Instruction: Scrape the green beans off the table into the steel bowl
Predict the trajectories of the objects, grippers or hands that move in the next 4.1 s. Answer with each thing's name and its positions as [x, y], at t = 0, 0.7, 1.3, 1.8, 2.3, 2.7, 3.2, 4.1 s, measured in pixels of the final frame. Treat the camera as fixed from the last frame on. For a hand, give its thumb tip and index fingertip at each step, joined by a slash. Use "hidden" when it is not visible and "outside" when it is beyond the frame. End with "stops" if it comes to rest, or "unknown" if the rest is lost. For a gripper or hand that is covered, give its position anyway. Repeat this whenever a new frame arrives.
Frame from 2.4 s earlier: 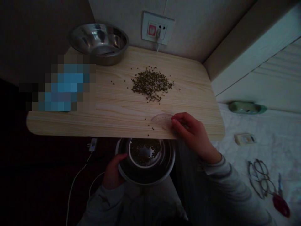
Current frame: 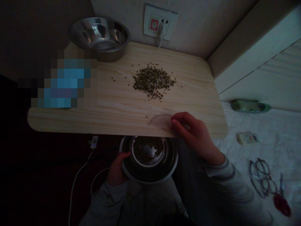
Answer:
clear plastic protractor: [162, 122] [163, 116] [160, 114] [157, 115] [155, 120] [151, 133] [145, 112] [172, 114]
right hand: [174, 124]/[172, 122] [173, 119]/[171, 117] [171, 116]/[168, 114] [168, 117]/[166, 115] [166, 122]/[163, 119] [163, 135]/[160, 133] [151, 113]/[154, 117] [179, 114]/[183, 119]

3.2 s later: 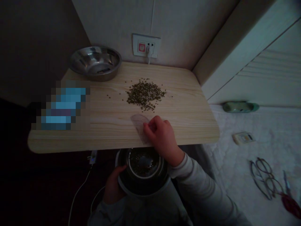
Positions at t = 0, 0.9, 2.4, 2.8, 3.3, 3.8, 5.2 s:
clear plastic protractor: [140, 124] [166, 123] [179, 101] [178, 117] [178, 94] [170, 113] [169, 105]
left hand: [130, 168]/[129, 167] [130, 167]/[131, 168] [131, 172]/[131, 168] [135, 174]/[133, 167] [135, 180]/[132, 170] [134, 172]/[135, 169] [136, 176]/[132, 169]
right hand: [145, 125]/[149, 128] [172, 123]/[176, 127] [185, 101]/[188, 103] [184, 115]/[186, 116] [182, 92]/[184, 93] [178, 112]/[180, 114] [177, 107]/[176, 108]

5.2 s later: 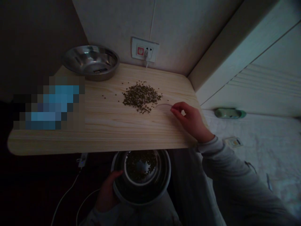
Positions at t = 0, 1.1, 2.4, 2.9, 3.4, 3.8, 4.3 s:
clear plastic protractor: [165, 109] [154, 121] [149, 117] [145, 124] [180, 126] [166, 142] [154, 131]
steel bowl with beans: [141, 175] [142, 175] [141, 176] [141, 174] [145, 173] [155, 172] [137, 170]
left hand: [128, 181]/[125, 173] [129, 181]/[126, 173] [125, 175]/[126, 172] [125, 175]/[125, 171] [131, 170]/[132, 168] [138, 164]/[140, 166] [125, 177]/[121, 167]
right hand: [173, 111]/[172, 112] [162, 123]/[162, 122] [156, 122]/[157, 122] [152, 130]/[152, 128] [187, 126]/[187, 128] [175, 145]/[175, 145] [162, 133]/[163, 134]

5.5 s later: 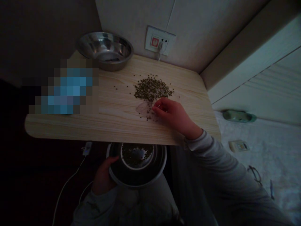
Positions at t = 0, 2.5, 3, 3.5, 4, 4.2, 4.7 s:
clear plastic protractor: [145, 110] [159, 112] [156, 120] [163, 129] [157, 131] [155, 137] [158, 128]
steel bowl with beans: [137, 162] [132, 163] [142, 165] [146, 166] stops
left hand: [121, 164]/[119, 158] [119, 162]/[117, 160] [126, 162]/[126, 161] [130, 158]/[136, 160] [130, 158]/[133, 159] stops
right hand: [154, 109]/[155, 110] [166, 115]/[165, 114] [166, 123]/[165, 123] [173, 130]/[173, 130] [168, 133]/[167, 133] [165, 139]/[164, 139] [168, 129]/[167, 129]

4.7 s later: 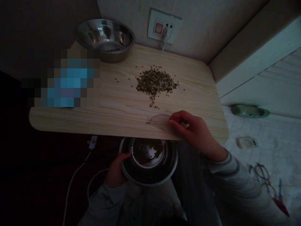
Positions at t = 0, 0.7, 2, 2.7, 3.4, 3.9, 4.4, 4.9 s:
clear plastic protractor: [161, 122] [157, 132] [153, 125] [147, 134] [149, 118] [174, 116] [185, 103] [188, 113]
left hand: [132, 151]/[135, 154] [132, 152]/[135, 155] [129, 151]/[131, 152] [129, 153]/[128, 154] [129, 161]/[127, 155] [132, 153]/[134, 156] [133, 155]/[136, 156] [136, 160]/[137, 158]
right hand: [172, 124]/[170, 123] [169, 135]/[168, 135] [164, 127]/[163, 127] [159, 138]/[158, 135] [154, 121]/[157, 122] [181, 116]/[183, 119] [192, 103]/[193, 104] [197, 112]/[196, 112]

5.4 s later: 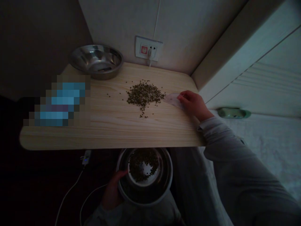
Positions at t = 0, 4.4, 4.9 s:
clear plastic protractor: [173, 100] [146, 119] [145, 129]
right hand: [179, 98]/[179, 98] [155, 117]/[150, 114] [155, 127]/[148, 123]

